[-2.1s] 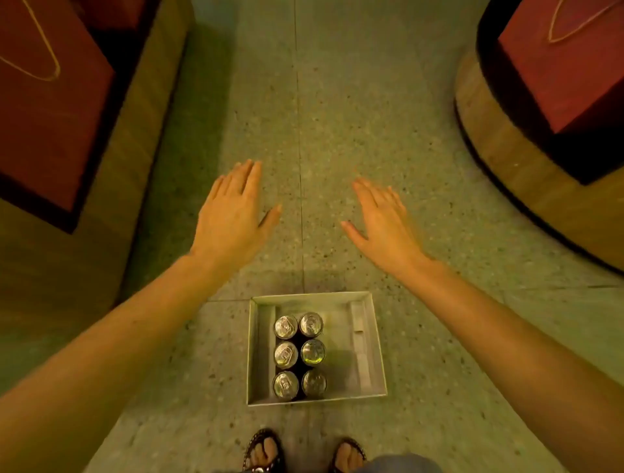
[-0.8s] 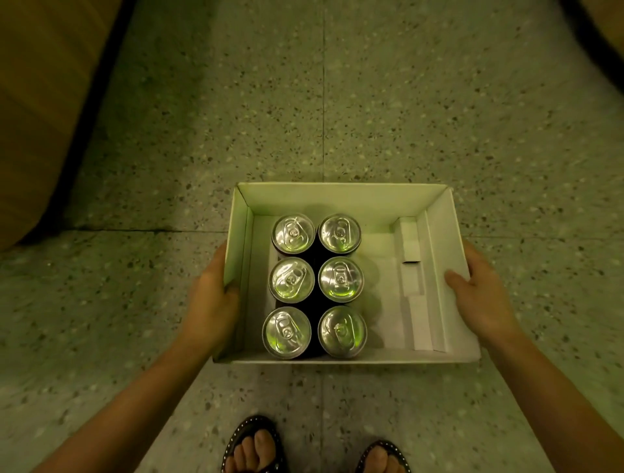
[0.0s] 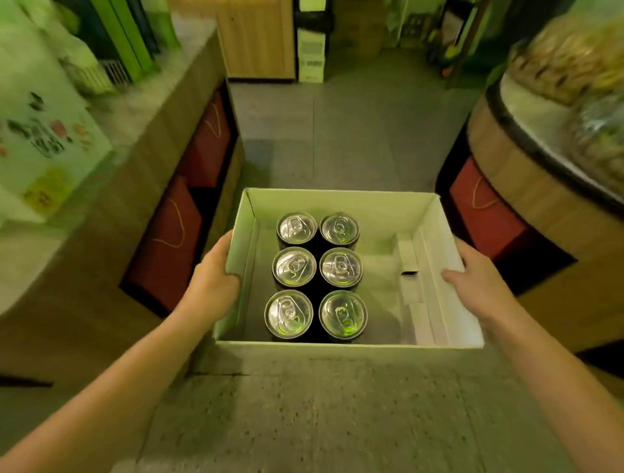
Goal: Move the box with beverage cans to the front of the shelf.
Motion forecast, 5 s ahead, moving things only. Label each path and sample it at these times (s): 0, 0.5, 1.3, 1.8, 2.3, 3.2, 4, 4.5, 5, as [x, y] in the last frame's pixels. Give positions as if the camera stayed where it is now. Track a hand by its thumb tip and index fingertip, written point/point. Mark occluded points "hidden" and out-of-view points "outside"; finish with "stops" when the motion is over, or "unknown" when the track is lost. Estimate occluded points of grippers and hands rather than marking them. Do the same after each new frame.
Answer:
white cardboard box: [345, 273] [356, 18] outside outside outside outside outside outside outside
left hand: [234, 274]/[248, 222] [140, 129]/[162, 48] outside outside outside outside outside outside outside
right hand: [448, 265]/[435, 229] [555, 105]/[521, 60] outside outside outside outside outside outside outside

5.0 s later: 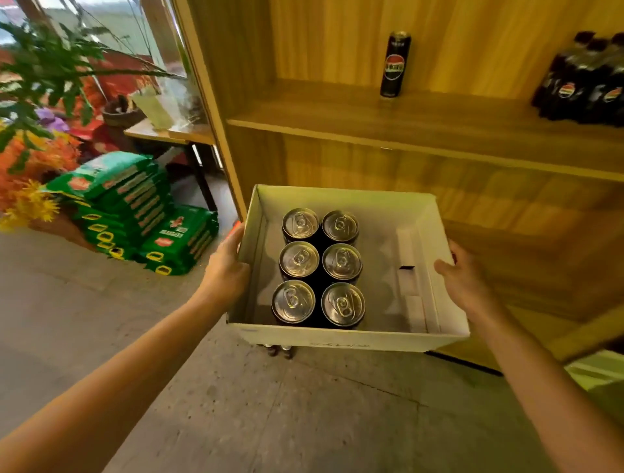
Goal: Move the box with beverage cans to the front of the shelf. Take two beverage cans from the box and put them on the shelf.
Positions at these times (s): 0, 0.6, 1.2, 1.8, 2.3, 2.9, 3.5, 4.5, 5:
white cardboard box: [346, 268] [351, 299] [341, 354] stops
black Pepsi can: [301, 228] [301, 228] [301, 228] [301, 228] [301, 228] [325, 334] [325, 333] [306, 160] [349, 69]
black Pepsi can: [339, 230] [339, 230] [339, 230] [339, 230] [339, 230] [335, 337] [335, 336] [330, 162] [383, 71]
left hand: [253, 264]/[251, 219] [286, 284]/[294, 257] [299, 341]/[305, 323] [301, 343]/[307, 328] [315, 340]/[311, 322] [330, 339]/[329, 329] [333, 337]/[331, 325] [334, 172]/[330, 161] [382, 58]/[373, 46]
right hand: [435, 255]/[436, 232] [399, 292]/[405, 279] [367, 357]/[371, 348] [364, 358]/[367, 351] [362, 348]/[373, 338] [331, 341]/[337, 329] [332, 333]/[338, 327] [328, 168]/[341, 160] [384, 50]/[393, 47]

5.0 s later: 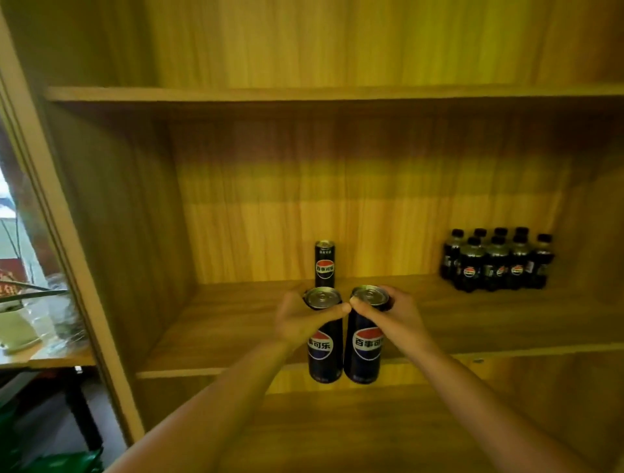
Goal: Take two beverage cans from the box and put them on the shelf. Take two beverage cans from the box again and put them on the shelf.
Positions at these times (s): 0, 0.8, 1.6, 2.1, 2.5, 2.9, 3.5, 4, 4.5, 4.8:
black Pepsi can: [324, 335] [330, 298] [327, 301] [326, 281] [328, 282] [328, 278] [327, 265] stops
black Pepsi can: [366, 335] [363, 296] [358, 297] [351, 281] [351, 280] [351, 276] [350, 263] stops
left hand: [349, 308]/[337, 297] [351, 269]/[323, 270] [339, 314]/[319, 305] [336, 293]/[318, 288] [338, 293]/[319, 289] [338, 298]/[312, 285] [327, 369]/[295, 331] outside outside outside
right hand: [350, 300]/[355, 292] [348, 277]/[356, 270] [344, 312]/[356, 308] [342, 299]/[353, 289] [342, 299]/[354, 286] [343, 302]/[359, 280] [340, 356]/[352, 316] outside outside outside

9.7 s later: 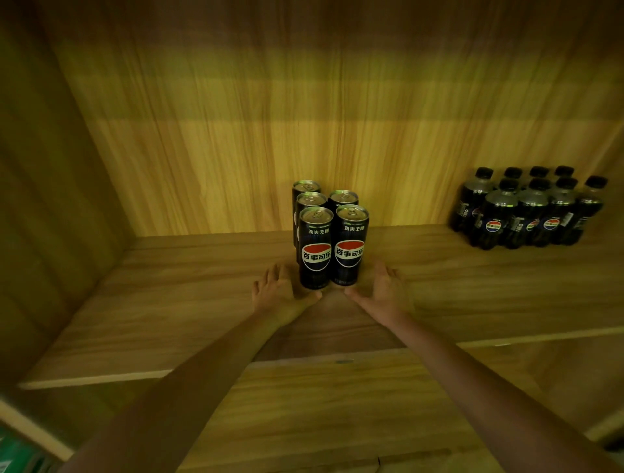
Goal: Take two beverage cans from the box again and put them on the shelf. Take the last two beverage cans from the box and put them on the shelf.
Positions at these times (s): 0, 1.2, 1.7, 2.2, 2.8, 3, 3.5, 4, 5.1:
black Pepsi can: outside outside outside outside outside outside outside outside [385, 280]
left hand: [320, 291]/[285, 259] outside outside outside outside outside outside outside unknown
right hand: [342, 289]/[370, 260] outside/[340, 464] outside outside outside outside outside outside [366, 271]/[371, 237]

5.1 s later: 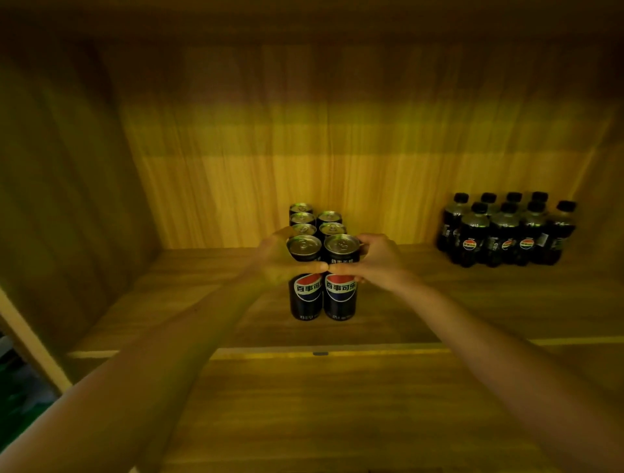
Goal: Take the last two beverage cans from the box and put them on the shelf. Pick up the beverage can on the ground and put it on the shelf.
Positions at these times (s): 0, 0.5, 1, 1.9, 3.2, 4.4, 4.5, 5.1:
black Pepsi can: hidden hidden [304, 272] [302, 274] [284, 288] hidden hidden hidden
black Pepsi can: [341, 277] [340, 275] [337, 274] [336, 274] [315, 283] hidden hidden hidden
right hand: [330, 271]/[340, 246] [333, 271]/[339, 251] [328, 282]/[344, 260] [320, 303]/[339, 295] [265, 335]/[298, 288] outside outside outside

